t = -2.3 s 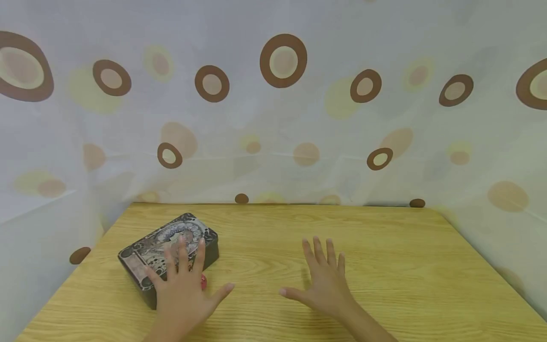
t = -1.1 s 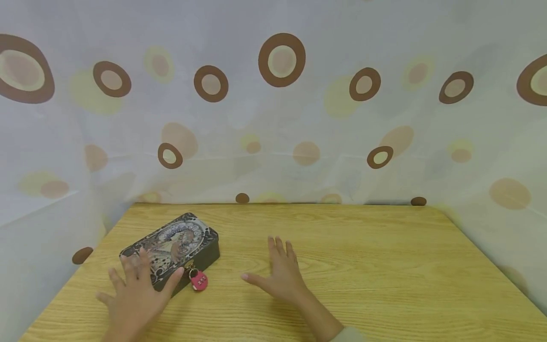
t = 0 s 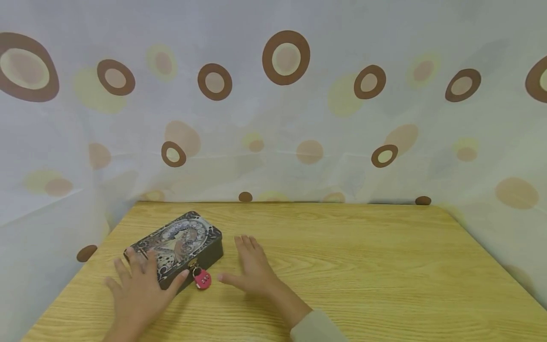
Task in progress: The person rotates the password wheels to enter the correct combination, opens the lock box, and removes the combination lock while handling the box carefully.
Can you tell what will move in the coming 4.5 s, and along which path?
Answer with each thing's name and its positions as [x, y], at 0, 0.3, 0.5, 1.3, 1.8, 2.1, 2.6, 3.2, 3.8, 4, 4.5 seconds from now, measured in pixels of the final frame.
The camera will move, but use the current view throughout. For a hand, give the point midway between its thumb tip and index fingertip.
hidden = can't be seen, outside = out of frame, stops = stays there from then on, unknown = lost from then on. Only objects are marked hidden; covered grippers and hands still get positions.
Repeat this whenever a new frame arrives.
black illustrated tin box: [174, 250] [174, 250] [174, 250] [176, 251] [182, 248] [189, 248] [191, 248] [190, 247] [198, 247] [202, 247] [207, 247]
pink combination padlock: [203, 279] [203, 279] [203, 279] [203, 279] [205, 281] [207, 283] [206, 283] [207, 282] [209, 284] [211, 285] [213, 286]
left hand: [180, 258] [185, 259] [188, 262] [191, 264] [193, 265] [195, 262] [200, 261] [200, 262] [207, 261] [210, 261] [212, 260]
right hand: [236, 250] [230, 246] [226, 246] [223, 254] [228, 255] [231, 257] [226, 255] [225, 252] [229, 252] [232, 252] [237, 252]

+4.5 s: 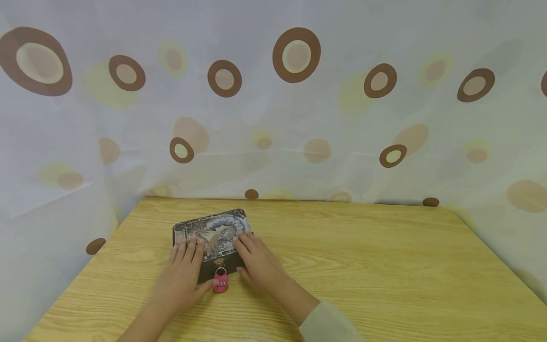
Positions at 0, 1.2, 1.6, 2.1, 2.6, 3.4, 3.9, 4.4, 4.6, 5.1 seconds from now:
black illustrated tin box: [214, 243] [232, 242] [242, 242] [252, 241] [263, 241] [278, 242] [285, 242] [291, 243] [294, 243] [296, 243]
pink combination padlock: [220, 282] [234, 279] [241, 279] [251, 278] [262, 277] [275, 278] [281, 279] [286, 279] stops
left hand: [219, 257] [236, 254] [244, 254] [254, 253] unknown
right hand: [244, 250] [262, 250] [270, 250] [279, 250] [289, 251] [303, 253] [309, 254] [315, 255] [317, 255] [319, 256]

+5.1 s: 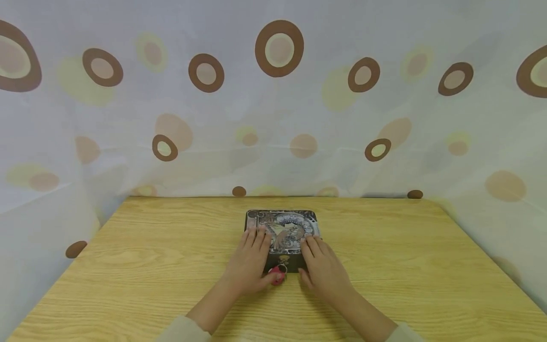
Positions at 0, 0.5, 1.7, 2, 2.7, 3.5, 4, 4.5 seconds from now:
left hand: [282, 250] [282, 250] [280, 263] [278, 266] [276, 280] [282, 278] [285, 280] [288, 279]
right hand: [306, 251] [306, 251] [299, 266] [296, 273] [298, 275] [291, 272] stops

